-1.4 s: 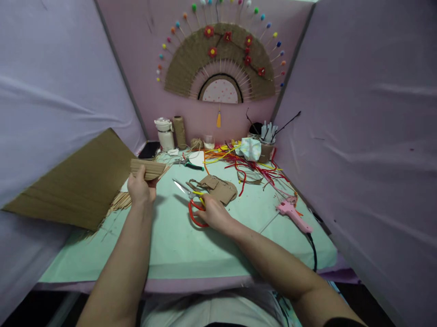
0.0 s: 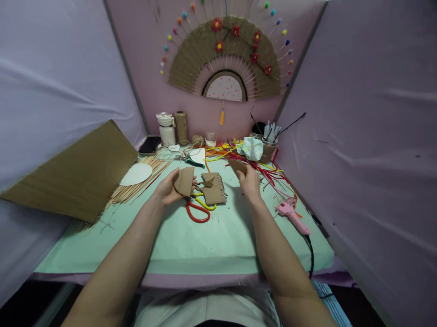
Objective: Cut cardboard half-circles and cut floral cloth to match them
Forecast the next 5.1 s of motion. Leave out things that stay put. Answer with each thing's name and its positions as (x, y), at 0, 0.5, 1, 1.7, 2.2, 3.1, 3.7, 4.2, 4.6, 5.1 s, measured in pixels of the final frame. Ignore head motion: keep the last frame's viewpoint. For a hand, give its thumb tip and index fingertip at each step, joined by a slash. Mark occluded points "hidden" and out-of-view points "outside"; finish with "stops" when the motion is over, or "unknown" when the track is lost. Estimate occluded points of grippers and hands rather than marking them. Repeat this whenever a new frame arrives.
red and yellow handled scissors: (197, 206) (197, 206) (190, 197) (211, 185) stops
cardboard half-circle: (184, 182) (196, 205) (168, 174) (193, 193) (188, 197) (189, 198) (192, 197) (191, 197) (187, 199) (185, 200)
cardboard half-circle: (238, 167) (202, 197) hidden hidden hidden hidden hidden hidden hidden hidden
left hand: (181, 169)/(193, 171) (205, 188)/(212, 196) (170, 168)/(172, 163) (196, 200)/(201, 191) (192, 200)/(190, 198) (189, 202)/(188, 202) (191, 203)/(187, 202) (192, 202)/(187, 201) (185, 204)/(182, 190) (175, 206)/(177, 199)
right hand: (237, 173)/(237, 169) (204, 194)/(198, 185) (188, 217)/(182, 208) (202, 197)/(196, 180) (197, 204)/(189, 189) (196, 208)/(192, 186) (199, 212)/(197, 187) (198, 207)/(196, 185) (196, 197)/(193, 196) (196, 198)/(192, 197)

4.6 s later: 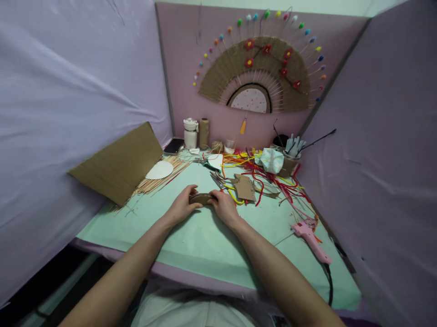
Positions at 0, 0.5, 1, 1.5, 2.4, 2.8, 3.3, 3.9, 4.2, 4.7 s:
cardboard half-circle: (202, 198) (200, 198) (201, 199) (201, 198) (200, 199) (200, 200) (198, 188) (197, 195) (195, 194) (192, 192)
left hand: (200, 202)/(198, 189) (191, 203)/(193, 197) (192, 202)/(196, 200) (192, 202)/(196, 201) (190, 205)/(194, 202) (190, 207)/(194, 201) (196, 193)/(196, 190) (194, 201)/(192, 198) (194, 201)/(190, 199) (191, 198)/(191, 192)
right hand: (211, 198)/(208, 196) (210, 198)/(207, 197) (210, 199)/(207, 196) (209, 198)/(207, 195) (208, 199)/(207, 196) (208, 199)/(207, 196) (210, 191)/(211, 174) (203, 201)/(200, 199) (202, 201)/(200, 200) (209, 187)/(209, 181)

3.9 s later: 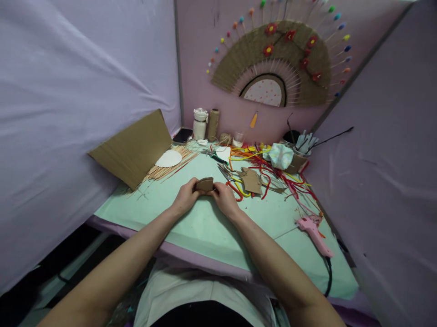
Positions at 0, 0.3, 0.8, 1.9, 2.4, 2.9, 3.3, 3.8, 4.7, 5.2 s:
cardboard half-circle: (205, 185) (203, 185) (201, 182) (201, 194) (202, 194) (202, 193) (207, 191) (201, 186) (204, 189) (201, 191)
left hand: (202, 191)/(200, 188) (202, 191)/(198, 188) (200, 187)/(200, 182) (187, 198)/(192, 193) (189, 197)/(195, 197) (192, 198)/(196, 192) (204, 194)/(205, 193) (202, 188)/(205, 185) (202, 194)/(203, 181) (189, 196)/(191, 196)
right hand: (210, 191)/(208, 189) (209, 191)/(208, 190) (218, 179)/(218, 173) (211, 194)/(210, 192) (211, 195)/(210, 191) (211, 196)/(210, 193) (212, 197)/(211, 190) (217, 194)/(217, 187) (209, 191)/(208, 189) (210, 192)/(208, 189)

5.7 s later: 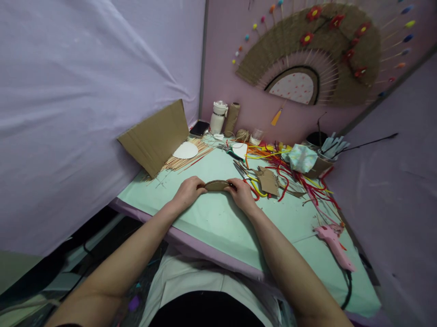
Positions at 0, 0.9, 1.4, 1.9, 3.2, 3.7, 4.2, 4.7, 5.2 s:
red and yellow handled scissors: (250, 181) (250, 181) (250, 181) (250, 181) hidden (228, 209) (228, 209) (229, 209) (231, 213)
cardboard half-circle: (216, 185) (216, 186) (216, 185) (224, 176) (204, 163) (205, 165) (205, 168) (206, 170) (209, 173)
left hand: (206, 188)/(208, 187) (212, 191)/(204, 175) (214, 193)/(206, 178) (225, 180)/(224, 177) (203, 164)/(201, 159) (203, 165)/(199, 159) (204, 170)/(201, 162) (205, 171)/(201, 163) (208, 175)/(206, 168)

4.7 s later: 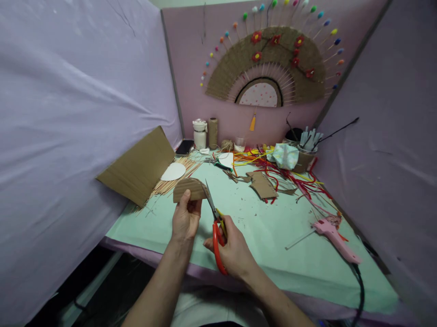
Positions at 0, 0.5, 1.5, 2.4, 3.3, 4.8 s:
red and yellow handled scissors: (218, 225) (221, 229) (235, 230) (245, 231) (248, 229) (253, 232)
cardboard half-circle: (190, 190) (193, 192) (205, 201) (213, 212) (214, 214) (220, 221)
left hand: (189, 191)/(184, 184) (193, 194)/(189, 188) (206, 201)/(201, 192) (217, 211)/(215, 203) (220, 214)/(218, 205) (225, 224)/(225, 215)
right hand: (207, 241)/(213, 225) (215, 234)/(220, 238) (226, 239)/(234, 240) (234, 247)/(245, 239) (247, 249)/(246, 229) (250, 248)/(253, 236)

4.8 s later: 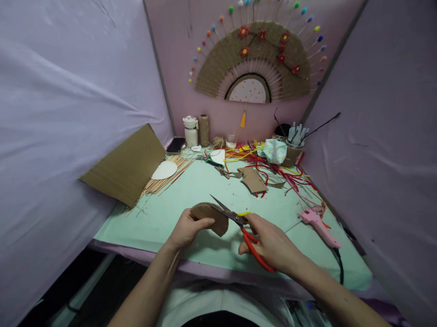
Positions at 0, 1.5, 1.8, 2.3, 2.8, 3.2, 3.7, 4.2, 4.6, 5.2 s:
red and yellow handled scissors: (242, 225) (219, 170) (222, 194) (285, 305) (267, 209) (252, 210) (291, 248) (255, 190) (240, 167) (240, 167)
cardboard half-circle: (210, 217) (182, 162) (179, 162) (181, 163) (184, 163) (186, 165) (189, 165) (199, 171) (207, 174) (215, 181)
jagged cardboard offcut: (253, 180) (251, 177) (255, 189) (256, 206) (251, 205) (249, 220) hidden hidden hidden hidden
left hand: (215, 220)/(216, 211) (186, 160)/(182, 158) (182, 160)/(178, 159) (184, 161)/(180, 159) (187, 162)/(183, 160) (189, 164)/(186, 162) (193, 164)/(190, 163) (202, 171)/(200, 167) (211, 176)/(211, 172) (213, 183)/(215, 179)
right hand: (240, 240)/(243, 229) (222, 172)/(225, 168) (224, 198)/(226, 193) (295, 318)/(290, 311) (270, 215)/(265, 208) (259, 219)/(257, 210) (297, 276)/(298, 258) unknown

